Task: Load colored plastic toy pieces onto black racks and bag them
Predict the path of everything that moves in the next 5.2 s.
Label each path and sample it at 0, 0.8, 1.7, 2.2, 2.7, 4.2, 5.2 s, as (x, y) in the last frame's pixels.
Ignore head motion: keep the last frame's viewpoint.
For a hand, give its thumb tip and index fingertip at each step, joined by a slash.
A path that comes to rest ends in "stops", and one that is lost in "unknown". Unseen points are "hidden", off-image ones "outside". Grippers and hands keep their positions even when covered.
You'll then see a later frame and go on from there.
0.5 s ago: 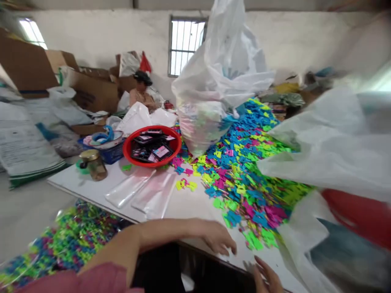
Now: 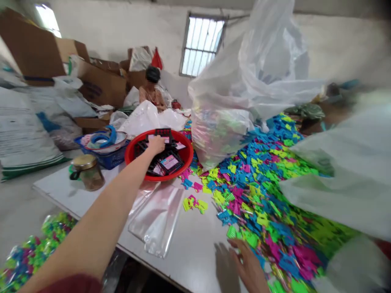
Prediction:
black perforated plastic rack: (163, 136) (188, 118) (205, 266) (207, 252) stops
blue plastic toy piece: hidden (214, 219) (218, 237) (191, 217) (190, 217) hidden hidden
green plastic toy piece: hidden hidden (231, 233) (231, 233) (231, 233) (201, 228) hidden
left hand: (163, 143)/(162, 142) (186, 120)/(187, 133) (204, 289)/(198, 254) (199, 278)/(196, 249) (203, 273)/(199, 245) (202, 207)/(198, 204) (204, 220)/(198, 207)
right hand: (230, 246)/(225, 239) (213, 231)/(206, 228) (203, 233)/(202, 232) (196, 228)/(192, 225) (234, 212)/(233, 210) (205, 240)/(204, 240) (202, 234)/(198, 228)

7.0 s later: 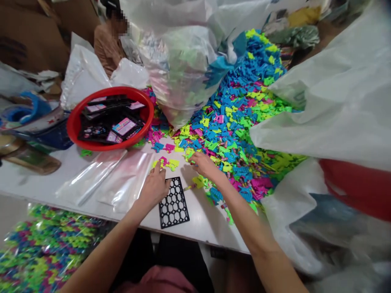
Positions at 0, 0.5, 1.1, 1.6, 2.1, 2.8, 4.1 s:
yellow plastic toy piece: (198, 181) (198, 181) (182, 190) (177, 208) (174, 195) (160, 197) (160, 197)
pink plastic toy piece: hidden hidden hidden hidden (198, 164) (201, 163) (162, 207)
left hand: (169, 179)/(166, 171) (168, 172)/(165, 166) (191, 172)/(191, 182) (172, 173)/(169, 163) (169, 175)/(165, 169) (170, 174)/(166, 167) (164, 177)/(170, 170)
right hand: (194, 169)/(188, 165) (198, 196)/(197, 195) (188, 200)/(191, 200) (164, 207)/(166, 207) (161, 204)/(162, 204) (210, 166)/(208, 164) (207, 169)/(204, 166)

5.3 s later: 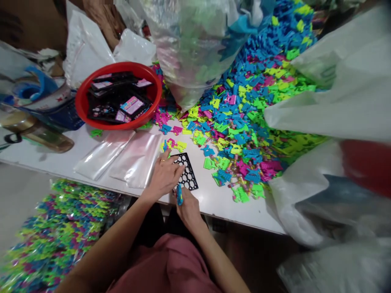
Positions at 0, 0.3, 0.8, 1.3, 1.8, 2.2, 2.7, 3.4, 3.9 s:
blue plastic toy piece: (180, 195) (180, 184) (172, 196) (175, 193) stops
blue plastic toy piece: (208, 151) (208, 151) (208, 151) (196, 141) (179, 157) hidden hidden hidden hidden
blue plastic toy piece: hidden hidden hidden hidden hidden hidden (202, 153) (193, 149) (193, 149)
left hand: (184, 165)/(182, 171) (185, 169)/(182, 166) (186, 175)/(181, 177) (173, 137)/(172, 134) (180, 142)/(180, 140) (181, 142)/(181, 142) (180, 144)/(182, 141) (183, 149)/(182, 146) (179, 141)/(178, 139)
right hand: (177, 194)/(175, 192) (175, 187)/(174, 184) (180, 193)/(179, 190) (193, 152)/(196, 149) (177, 158)/(174, 156) (220, 163)/(212, 160) (187, 163)/(187, 162) (210, 164)/(207, 158) (218, 159)/(214, 158)

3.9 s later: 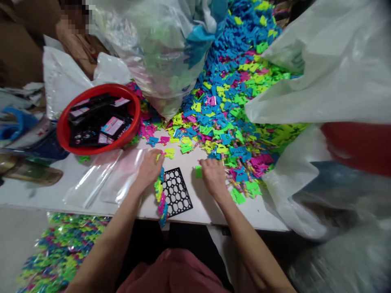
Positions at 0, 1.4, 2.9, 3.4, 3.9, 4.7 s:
green plastic toy piece: hidden hidden (180, 168) (178, 177) (178, 176) (172, 188)
left hand: (160, 156)/(161, 153) (169, 173)/(165, 161) (175, 155)/(182, 152) (178, 167)/(181, 161) (176, 168)/(180, 165) (165, 174)/(169, 173)
right hand: (203, 166)/(201, 165) (168, 185)/(165, 181) (184, 174)/(183, 177) (178, 189)/(181, 173) (176, 184)/(183, 181) (168, 196)/(167, 194)

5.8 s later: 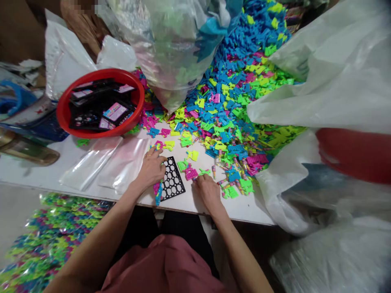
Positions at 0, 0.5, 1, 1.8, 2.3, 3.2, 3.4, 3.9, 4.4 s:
pink plastic toy piece: (191, 173) (180, 186) (162, 191) (163, 182) stops
green plastic toy piece: (205, 175) (205, 175) (205, 175) (202, 184) (200, 189) (201, 183) (202, 184) (205, 182) (203, 190)
left hand: (163, 165)/(167, 161) (166, 169)/(170, 168) (168, 171)/(169, 164) (207, 180)/(211, 171) (203, 185)/(200, 176) (205, 183)/(199, 179) (208, 184)/(199, 179) (204, 179)/(201, 179) (204, 189)/(200, 182)
right hand: (199, 182)/(199, 182) (167, 188)/(166, 186) (173, 187)/(168, 183) (215, 171)/(212, 173) (217, 176)/(211, 173) (217, 183)/(216, 181) (213, 186)/(210, 182) (211, 185)/(209, 182) (211, 190)/(209, 188)

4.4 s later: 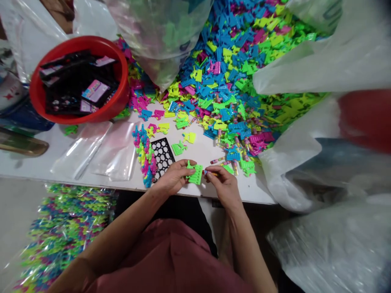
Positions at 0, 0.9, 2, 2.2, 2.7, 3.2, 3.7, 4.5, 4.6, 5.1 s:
green plastic toy piece: (195, 173) (189, 173) (168, 176) (160, 178) (148, 182) stops
green plastic toy piece: (182, 122) (182, 122) (182, 122) (182, 122) (182, 122) (182, 122) (184, 119) (169, 119) (166, 125) (172, 136)
small candy tube: hidden hidden hidden hidden hidden hidden hidden (181, 127) (177, 130) (184, 138)
left hand: (197, 172)/(194, 165) (197, 172)/(190, 165) (157, 158)/(158, 150) (161, 163)/(162, 156) (158, 178)/(161, 164) (160, 133)/(156, 134) (181, 125)/(182, 117) (172, 115)/(169, 114) (172, 122)/(168, 118) (175, 133)/(172, 128)
right hand: (206, 173)/(205, 171) (202, 177)/(203, 177) (161, 180)/(161, 179) (161, 179)/(159, 178) (204, 167)/(197, 162) (190, 133)/(187, 133) (187, 123)/(184, 120) (182, 131)/(178, 125) (180, 132)/(177, 128) (182, 139)/(183, 136)

